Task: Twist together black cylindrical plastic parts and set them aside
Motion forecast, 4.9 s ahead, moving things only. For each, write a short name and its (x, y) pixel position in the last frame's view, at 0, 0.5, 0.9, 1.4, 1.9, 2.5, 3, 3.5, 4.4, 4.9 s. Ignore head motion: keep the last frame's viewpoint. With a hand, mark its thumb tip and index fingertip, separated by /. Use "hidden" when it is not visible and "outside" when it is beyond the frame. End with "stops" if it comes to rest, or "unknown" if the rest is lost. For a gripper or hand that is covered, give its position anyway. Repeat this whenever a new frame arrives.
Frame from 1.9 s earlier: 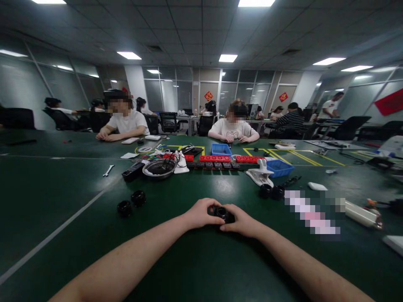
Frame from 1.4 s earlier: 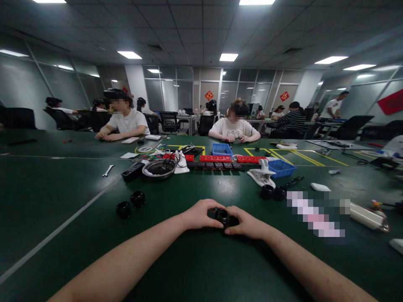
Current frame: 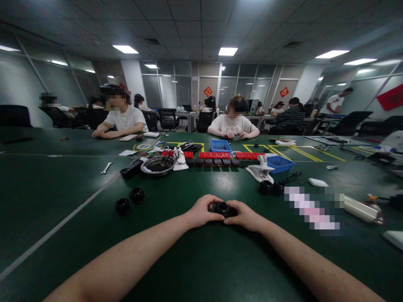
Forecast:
right hand: (225, 222)/(224, 214) (218, 216)/(225, 210) (226, 222)/(220, 211) (219, 216)/(228, 213) (225, 222)/(221, 211) (224, 222)/(224, 213) (219, 221)/(220, 207) (226, 223)/(223, 215) stops

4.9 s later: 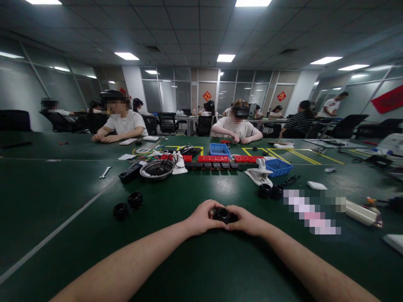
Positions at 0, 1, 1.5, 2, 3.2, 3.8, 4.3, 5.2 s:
right hand: (226, 228)/(222, 219) (224, 226)/(221, 218) (224, 227)/(221, 218) (218, 224)/(223, 212) (222, 223)/(227, 218) (226, 230)/(220, 217) (223, 231)/(226, 221) (226, 229)/(222, 220)

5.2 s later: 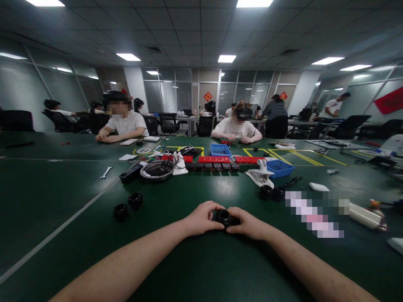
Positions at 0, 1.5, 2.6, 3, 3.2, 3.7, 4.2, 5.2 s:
right hand: (227, 231)/(223, 222) (229, 231)/(223, 221) (228, 230)/(222, 219) (228, 230)/(223, 221) (228, 231)/(226, 221) (223, 232)/(222, 214) (228, 229)/(224, 220) (220, 228)/(224, 214)

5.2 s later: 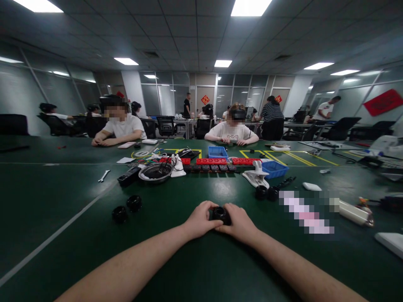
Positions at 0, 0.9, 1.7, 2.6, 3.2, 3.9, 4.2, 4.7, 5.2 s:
right hand: (216, 227)/(221, 214) (224, 228)/(221, 220) (224, 229)/(219, 219) (215, 226)/(222, 215) (222, 227)/(218, 219) (216, 228)/(219, 214) (222, 231)/(219, 221) (222, 230)/(223, 222) (216, 228)/(220, 215)

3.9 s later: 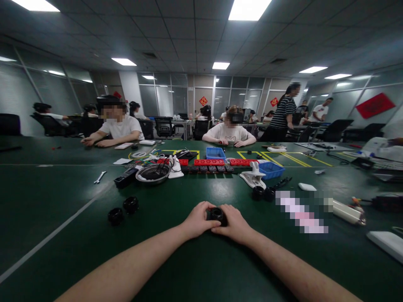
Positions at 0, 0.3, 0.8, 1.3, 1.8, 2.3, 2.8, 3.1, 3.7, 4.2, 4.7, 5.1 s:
right hand: (214, 229)/(217, 215) (220, 232)/(217, 222) (220, 231)/(220, 223) (214, 229)/(218, 216) (222, 230)/(217, 222) (218, 230)/(222, 221) (218, 233)/(215, 218) (220, 230)/(217, 221) (216, 230)/(222, 220) (216, 233)/(214, 215) (219, 227)/(215, 219) (220, 228)/(217, 219)

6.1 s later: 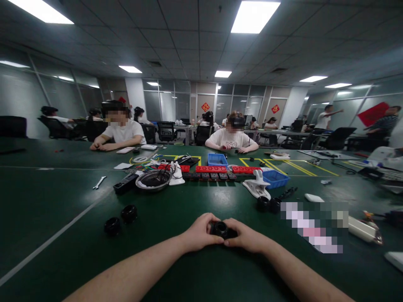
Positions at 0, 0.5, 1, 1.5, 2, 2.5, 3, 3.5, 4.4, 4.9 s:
left hand: (222, 242)/(220, 225) (225, 244)/(220, 227) (223, 238)/(218, 222) (222, 238)/(221, 222) (221, 234)/(218, 220) (222, 240)/(223, 223) stops
right hand: (225, 244)/(218, 231) (222, 247)/(224, 233) (217, 244)/(218, 223) (225, 241)/(217, 228) (219, 237)/(225, 231) (223, 247)/(219, 232) (225, 246)/(220, 235) (214, 245)/(222, 232) (225, 244)/(221, 235) (215, 245)/(222, 230)

